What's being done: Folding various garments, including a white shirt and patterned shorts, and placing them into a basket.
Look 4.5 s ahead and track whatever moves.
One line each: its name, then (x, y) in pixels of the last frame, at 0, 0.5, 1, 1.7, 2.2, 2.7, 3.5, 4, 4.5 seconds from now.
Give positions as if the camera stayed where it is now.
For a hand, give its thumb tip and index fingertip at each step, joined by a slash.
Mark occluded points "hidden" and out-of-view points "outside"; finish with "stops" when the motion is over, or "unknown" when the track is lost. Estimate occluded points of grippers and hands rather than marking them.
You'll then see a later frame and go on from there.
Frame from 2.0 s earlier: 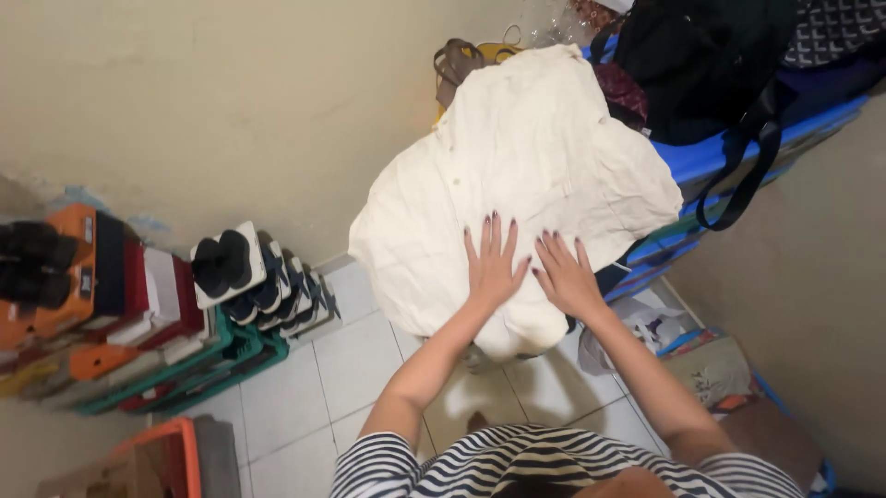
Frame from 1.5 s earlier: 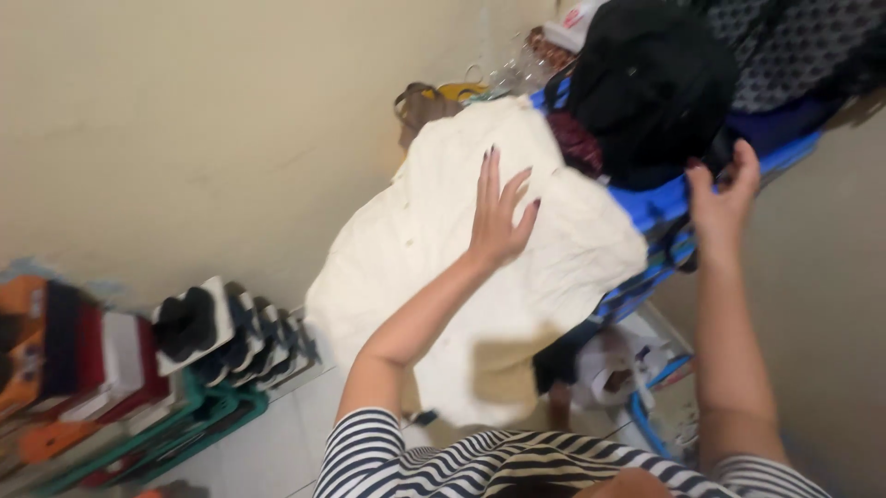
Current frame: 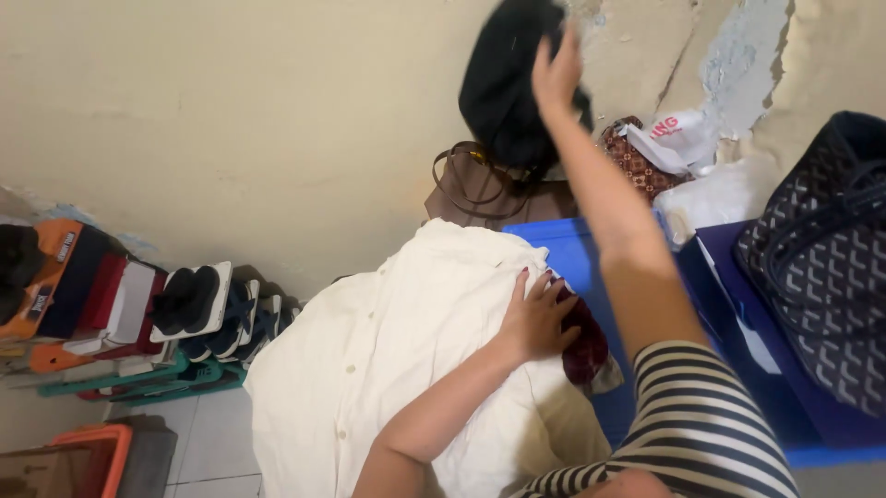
white button-up shirt: (422, 360) (422, 360) (422, 360) (422, 360) (433, 386) (463, 361) (342, 347) (238, 380) (435, 380)
black bag with strap: (515, 86) (528, 190) (524, 197) stops
left hand: (576, 331)/(571, 296) (575, 338)/(573, 305) (549, 308)/(552, 307) (421, 403)/(410, 362) (365, 434)/(335, 394) (319, 462)/(328, 460) (95, 325)/(124, 325) (104, 363)/(87, 331) (365, 492)/(377, 468)
right hand: (544, 38)/(564, 14) (549, 188)/(560, 178) (667, 210)/(653, 192) (517, 391)/(537, 356) (546, 340)/(557, 319) outside (495, 355)/(499, 338) unknown

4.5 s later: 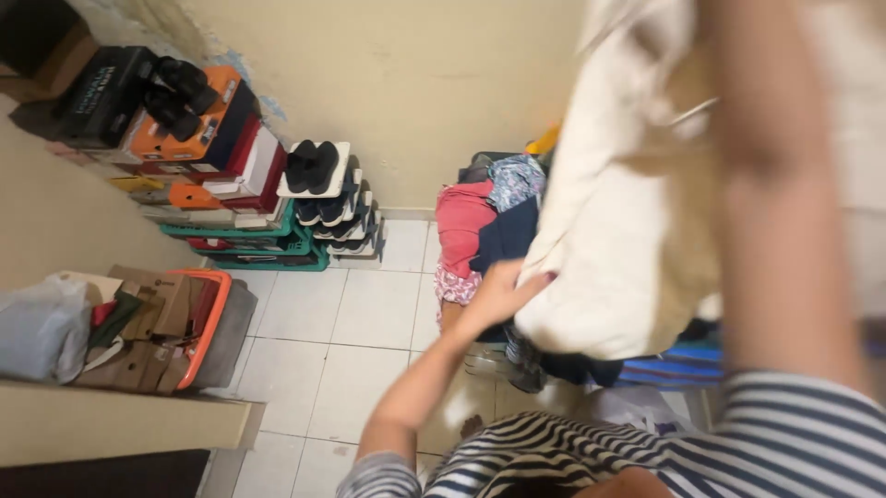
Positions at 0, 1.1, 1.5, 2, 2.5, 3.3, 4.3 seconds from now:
white button-up shirt: (637, 194) (585, 243) (602, 248) (613, 247) (610, 252) (582, 247) (595, 246)
left hand: (547, 279)/(551, 270) (389, 212)/(396, 215) (433, 215)/(434, 221) (394, 203)/(394, 202) (491, 326)/(482, 315) (438, 346)/(440, 341) (487, 364)/(463, 348)
right hand: (543, 6)/outside (747, 280)/(737, 265) (780, 331)/(782, 334) (746, 359)/(736, 351) (731, 362)/(734, 345) (674, 358)/(675, 361) (487, 331)/(481, 325)

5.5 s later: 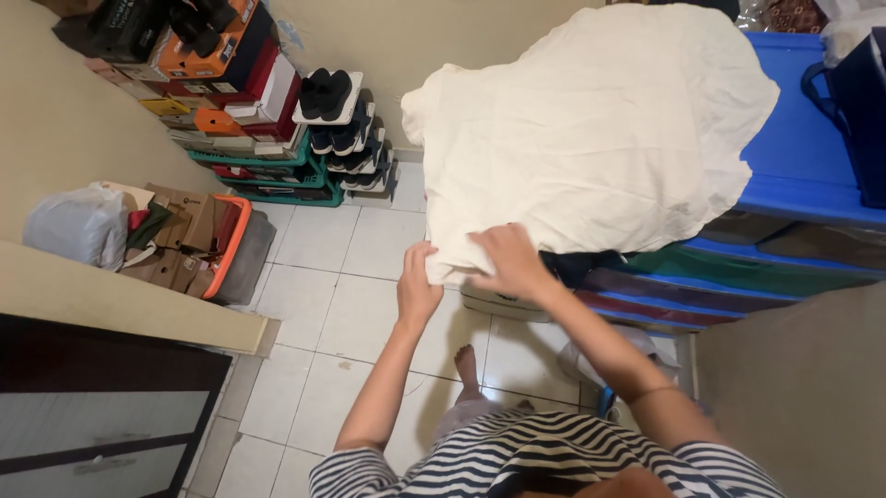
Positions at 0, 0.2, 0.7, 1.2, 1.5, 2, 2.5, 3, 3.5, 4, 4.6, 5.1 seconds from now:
white button-up shirt: (588, 138) (586, 141) (590, 144) (585, 158) (575, 162) (572, 165) (603, 115) (608, 117) (604, 111) (604, 116) (611, 111) (598, 143)
left hand: (435, 271)/(432, 250) (421, 290)/(427, 264) (431, 296)/(439, 272) (433, 303)/(433, 287) (453, 255)/(452, 254) (442, 283)/(454, 291) (424, 80)/(446, 67) (448, 170)/(432, 163) (444, 169)/(421, 159) (405, 181)/(412, 188) (408, 134)/(411, 138) (420, 207)/(419, 210)
right hand: (473, 278)/(471, 236) (457, 274)/(445, 242) (491, 292)/(468, 264) (562, 305)/(552, 303) (665, 256)/(657, 259) (682, 274)/(681, 262) (756, 136)/(762, 113) (715, 157)/(761, 152) (728, 146)/(735, 163) (744, 148)/(742, 161) (781, 145)/(769, 163) (751, 213)/(747, 225)

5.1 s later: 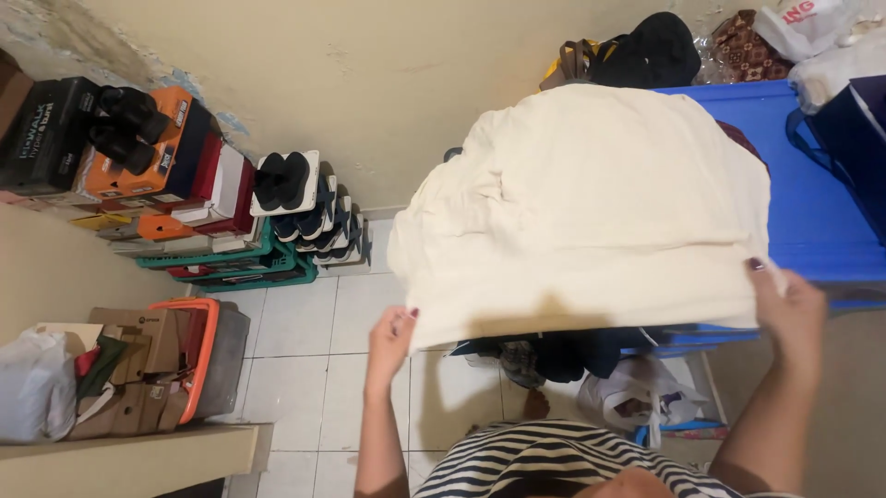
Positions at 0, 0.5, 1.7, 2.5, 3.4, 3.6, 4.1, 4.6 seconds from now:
white button-up shirt: (588, 221) (598, 222) (605, 212) (603, 212) (596, 219) (596, 218) (596, 212) (600, 209)
left hand: (415, 312)/(414, 313) (420, 233)/(421, 225) (404, 223)/(410, 218) (416, 203)/(415, 194) (412, 229)/(406, 218) (421, 256)/(412, 235) (462, 220)/(462, 217) (434, 194)/(430, 189)
right hand: (757, 267)/(755, 276) (561, 206)/(554, 191) (500, 238)/(493, 230) (522, 214)/(521, 188) (534, 224)/(533, 215) (538, 238)/(535, 227) (536, 231)/(542, 226) (559, 179)/(546, 174)

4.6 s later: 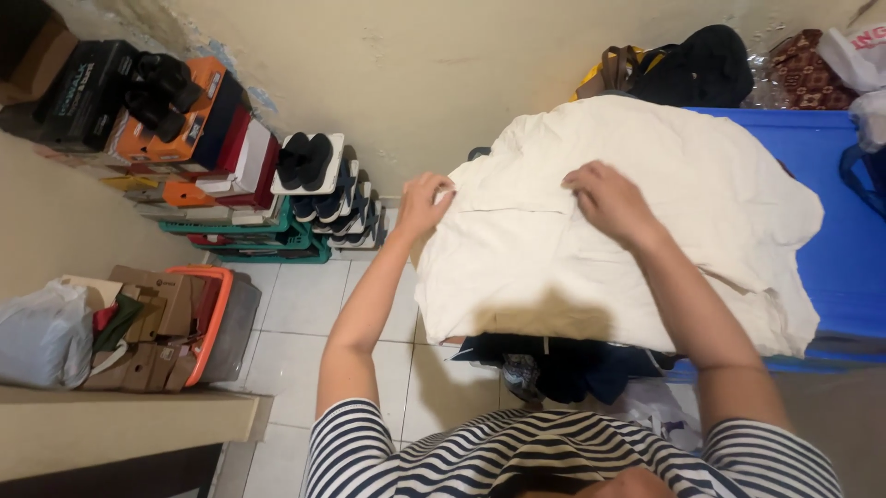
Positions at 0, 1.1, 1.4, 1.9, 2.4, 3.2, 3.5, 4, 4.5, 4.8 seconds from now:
white button-up shirt: (620, 228) (610, 233) (613, 227) (607, 234) (607, 228) (595, 228) (578, 265) (585, 270) (584, 264) (599, 267)
left hand: (451, 193)/(448, 187) (484, 143)/(475, 152) (500, 162)/(486, 164) (436, 114)/(446, 119) (492, 126)/(483, 127) (449, 102)/(466, 97) (413, 228)/(428, 205) (450, 297)/(452, 266) (424, 273)/(422, 262) (428, 254)/(440, 251)
right hand: (581, 192)/(568, 186) (699, 112)/(705, 110) (679, 136)/(676, 124) (704, 135)/(716, 113) (653, 118)/(665, 107) (704, 124)/(713, 102) (735, 259)/(734, 239) (729, 253)/(765, 239) (787, 203)/(781, 207) (663, 238)/(653, 230)

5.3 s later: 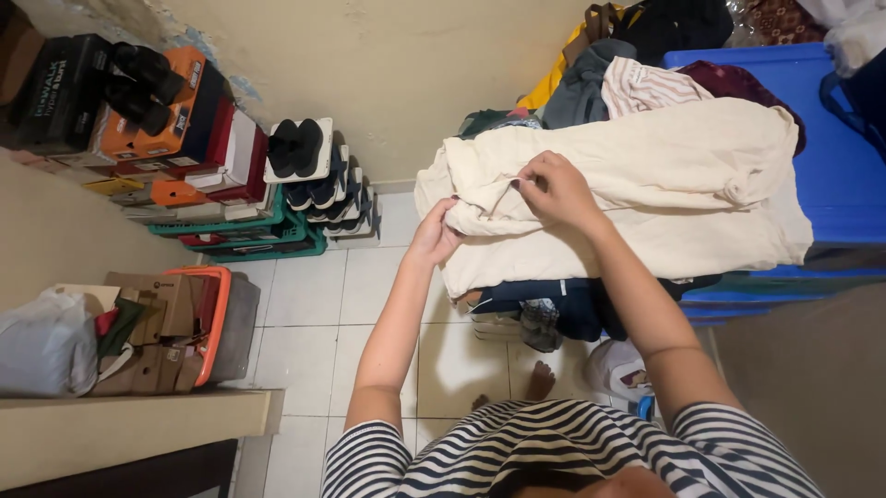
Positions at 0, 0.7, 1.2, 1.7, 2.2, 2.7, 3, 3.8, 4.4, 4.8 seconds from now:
white button-up shirt: (616, 194) (616, 182) (617, 182) (616, 178) (618, 173) (611, 180) (614, 177) (592, 187) (598, 166) (600, 167)
left hand: (451, 198)/(468, 192) (452, 186)/(471, 180) (444, 193)/(445, 187) (461, 234)/(466, 235) (457, 217)/(468, 209) (448, 248)/(440, 218) (431, 249)/(432, 224) (461, 151)/(458, 156) (447, 109)/(451, 110) (431, 94)/(422, 91)
right hand: (522, 182)/(523, 177) (501, 202)/(509, 190) (508, 168)/(504, 169) (501, 240)/(503, 200) (522, 214)/(531, 188) (548, 230)/(543, 216) (563, 242)/(553, 216) (759, 129)/(768, 170) (764, 63)/(772, 57) (760, 85)/(812, 43)

